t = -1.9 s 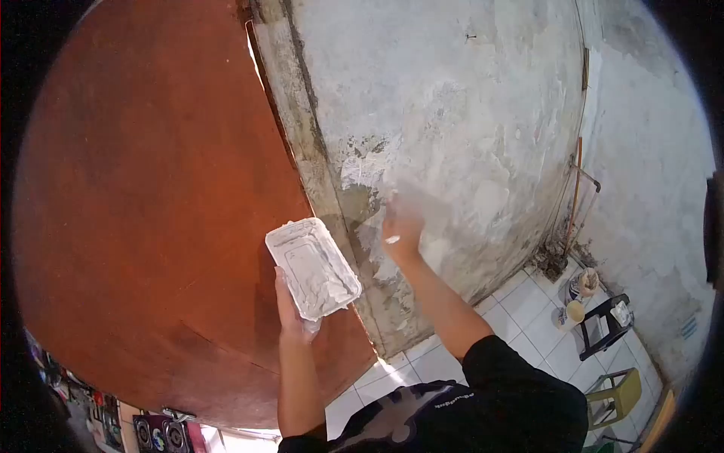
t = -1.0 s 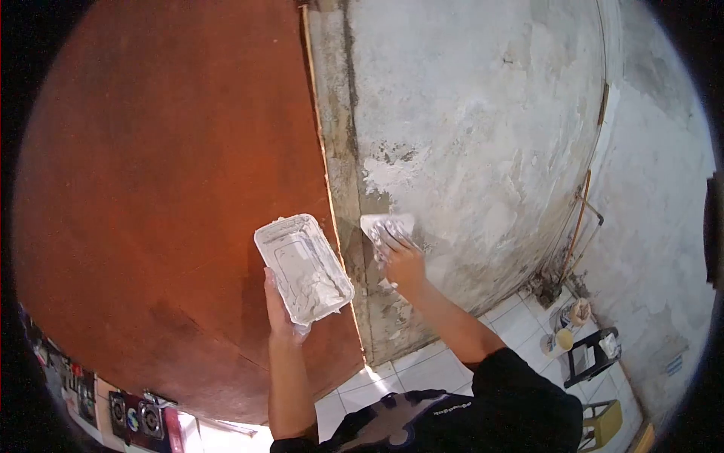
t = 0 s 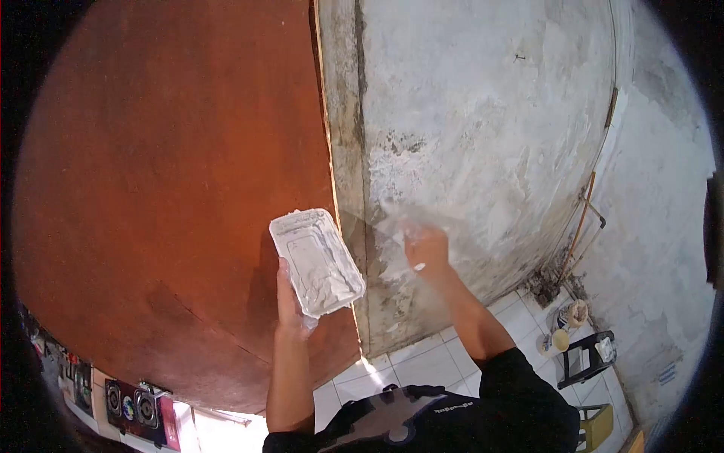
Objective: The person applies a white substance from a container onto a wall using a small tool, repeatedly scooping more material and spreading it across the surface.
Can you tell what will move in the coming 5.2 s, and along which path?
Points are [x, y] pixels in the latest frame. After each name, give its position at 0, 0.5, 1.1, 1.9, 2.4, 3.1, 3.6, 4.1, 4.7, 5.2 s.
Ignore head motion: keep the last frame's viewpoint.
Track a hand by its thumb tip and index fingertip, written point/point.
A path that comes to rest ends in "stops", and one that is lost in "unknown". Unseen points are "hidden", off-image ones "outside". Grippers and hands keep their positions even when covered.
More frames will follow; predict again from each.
white rectangular plastic putty tub: [317, 262] [321, 263] [317, 258] [312, 258] [313, 256] [321, 264] [343, 270] [347, 265] [342, 253] [360, 253]
putty-covered wide scraper: [403, 220] [395, 200] [395, 165] [378, 218] [396, 164] [390, 253] [353, 294] [360, 313] [397, 285] [416, 288]
left hand: [281, 260]/[307, 244] [280, 262]/[310, 243] [279, 257]/[307, 236] [274, 259]/[300, 237] [278, 255]/[303, 239] [304, 273]/[308, 262] [337, 297]/[324, 260] [339, 289]/[331, 260] [326, 261]/[340, 250] [348, 264]/[336, 253]
right hand: [407, 239]/[400, 222] [400, 228]/[390, 205] [395, 189]/[395, 162] [384, 236]/[375, 218] [395, 186]/[387, 168] [397, 252]/[396, 241] [373, 300]/[376, 294] [358, 304]/[363, 299] [410, 282]/[408, 278] [425, 281]/[427, 276]

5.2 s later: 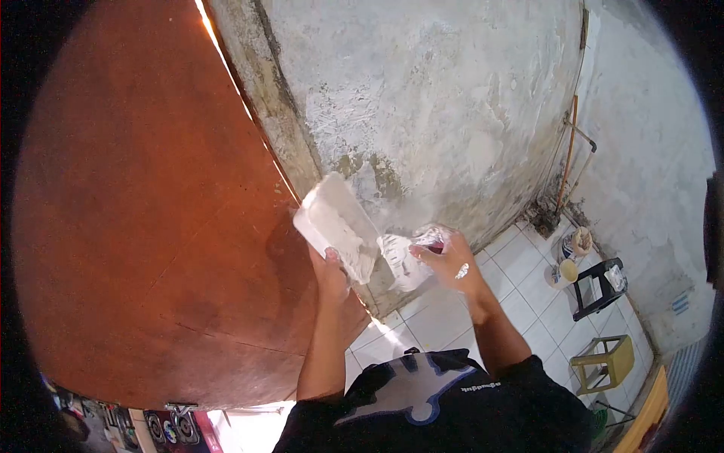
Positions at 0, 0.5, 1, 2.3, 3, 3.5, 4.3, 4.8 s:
white rectangular plastic putty tub: [337, 226] [363, 248] [346, 250] [313, 265] [311, 273] [310, 270] [305, 266] [304, 269]
putty-covered wide scraper: [407, 255] [398, 270] [382, 294] [398, 217] [411, 200] [419, 189] [387, 214] [429, 191]
left hand: [326, 242]/[312, 231] [351, 260]/[343, 234] [334, 262]/[334, 247] [285, 274]/[301, 253] [283, 281]/[296, 261] [280, 280]/[294, 260] [276, 276]/[289, 256] [275, 277]/[285, 255]
right hand: [416, 245]/[417, 239] [394, 269]/[399, 256] [381, 289]/[382, 279] [405, 240]/[406, 222] [412, 197]/[428, 200] [417, 198]/[420, 194] [386, 230]/[386, 217] [424, 195]/[422, 197]

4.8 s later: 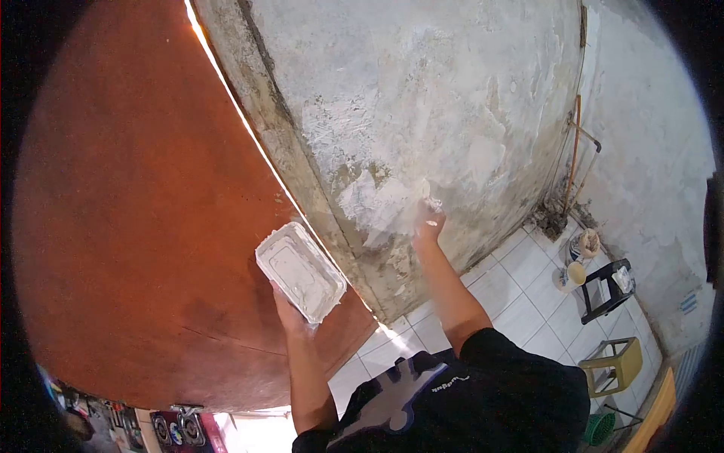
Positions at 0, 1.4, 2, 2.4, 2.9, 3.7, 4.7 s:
white rectangular plastic putty tub: [301, 273] [289, 270] [290, 261] [276, 268] [278, 271] stops
putty-covered wide scraper: [428, 196] [408, 180] [361, 211] [357, 212] [348, 157] [358, 197] [360, 198]
left hand: [272, 281]/[283, 259] [259, 282]/[274, 260] [257, 273]/[273, 247] [245, 282]/[260, 257] [247, 285]/[264, 261] stops
right hand: [422, 200]/[421, 202] [406, 185]/[404, 190] [383, 233]/[373, 217] [354, 235]/[347, 214] [363, 182]/[352, 160] [360, 220]/[353, 201] [376, 223]/[367, 206]

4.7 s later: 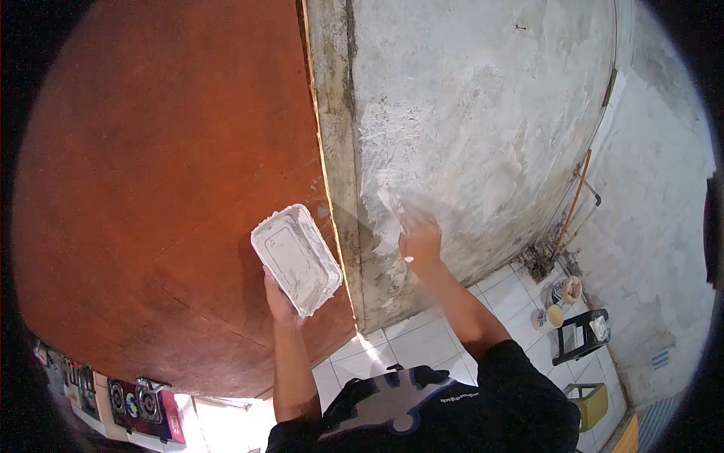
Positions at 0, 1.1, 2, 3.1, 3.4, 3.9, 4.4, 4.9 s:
white rectangular plastic putty tub: [296, 259] [301, 261] [315, 266] [345, 276] [345, 276] [337, 274] [369, 264] [406, 270]
putty-covered wide scraper: [393, 202] [390, 231] [425, 242] [424, 249] [414, 233] [434, 218] [435, 259] [428, 276]
left hand: [263, 264]/[281, 244] [267, 264]/[290, 247] [289, 255]/[307, 247] [319, 264]/[339, 258] [321, 264]/[341, 256] [311, 263]/[332, 254] [346, 258]/[361, 252] [403, 276]/[396, 254]
right hand: [402, 228]/[398, 210] [393, 241]/[398, 231] [415, 251]/[418, 242] [421, 258]/[421, 256] [406, 241]/[410, 237] [426, 223]/[428, 220] [446, 264]/[441, 262] [428, 285]/[426, 281]

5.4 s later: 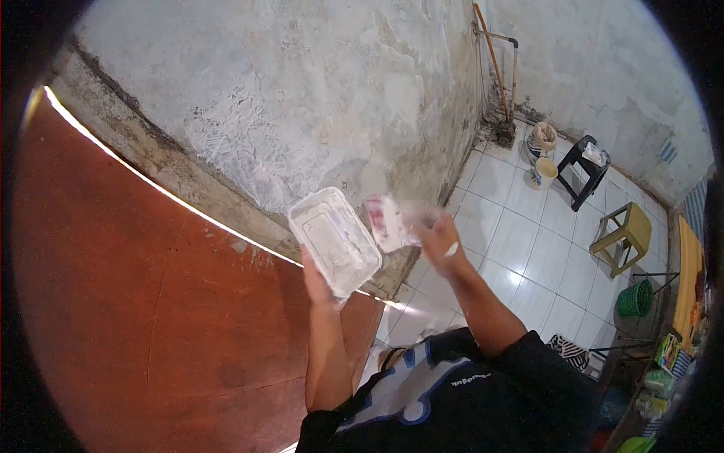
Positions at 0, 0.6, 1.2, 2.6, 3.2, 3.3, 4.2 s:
white rectangular plastic putty tub: [335, 242] [342, 259] [344, 261] [291, 280] [289, 277] [289, 276] [292, 281]
putty-covered wide scraper: [391, 222] [388, 232] [386, 252] [373, 180] [341, 211] [341, 230] [329, 244]
left hand: [301, 248]/[319, 228] [307, 257]/[331, 240] [322, 263]/[341, 247] [256, 285]/[273, 264] [256, 280]/[273, 260] [257, 278]/[275, 258] [260, 287]/[278, 266]
right hand: [403, 223]/[401, 219] [401, 223]/[399, 221] [397, 239]/[396, 237] [374, 187]/[372, 191] [339, 230]/[337, 217] [350, 248]/[344, 239] [340, 247]/[337, 239]

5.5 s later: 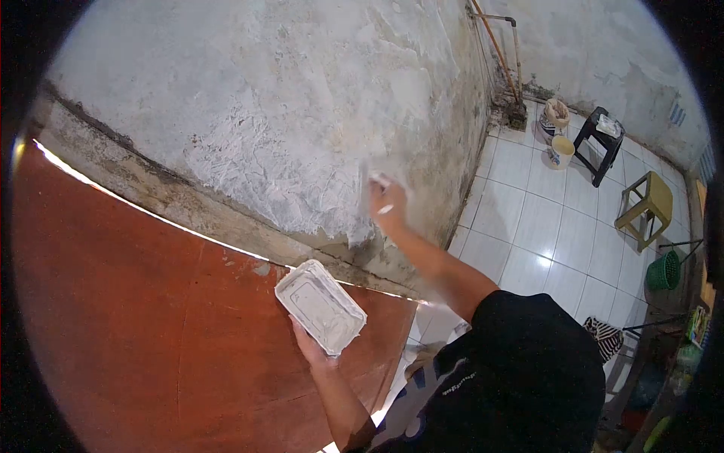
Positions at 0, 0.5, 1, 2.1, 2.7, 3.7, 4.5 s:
white rectangular plastic putty tub: [320, 307] [323, 301] [329, 299] [353, 284] [337, 304] [381, 244] [349, 270]
putty-covered wide scraper: [374, 178] [394, 197] [349, 240] [420, 192] [405, 193] [409, 289] [425, 226]
left hand: [289, 314]/[302, 292] [291, 309]/[306, 287] [299, 304]/[315, 284] [324, 287]/[338, 268] [308, 308]/[324, 289] [353, 264]/[365, 243] [317, 290]/[327, 264]
right hand: [372, 184]/[373, 182] [399, 200]/[398, 199] [370, 253]/[360, 247] [418, 199]/[419, 200] [402, 196]/[408, 198] [414, 282]/[421, 276] [437, 222]/[433, 223]

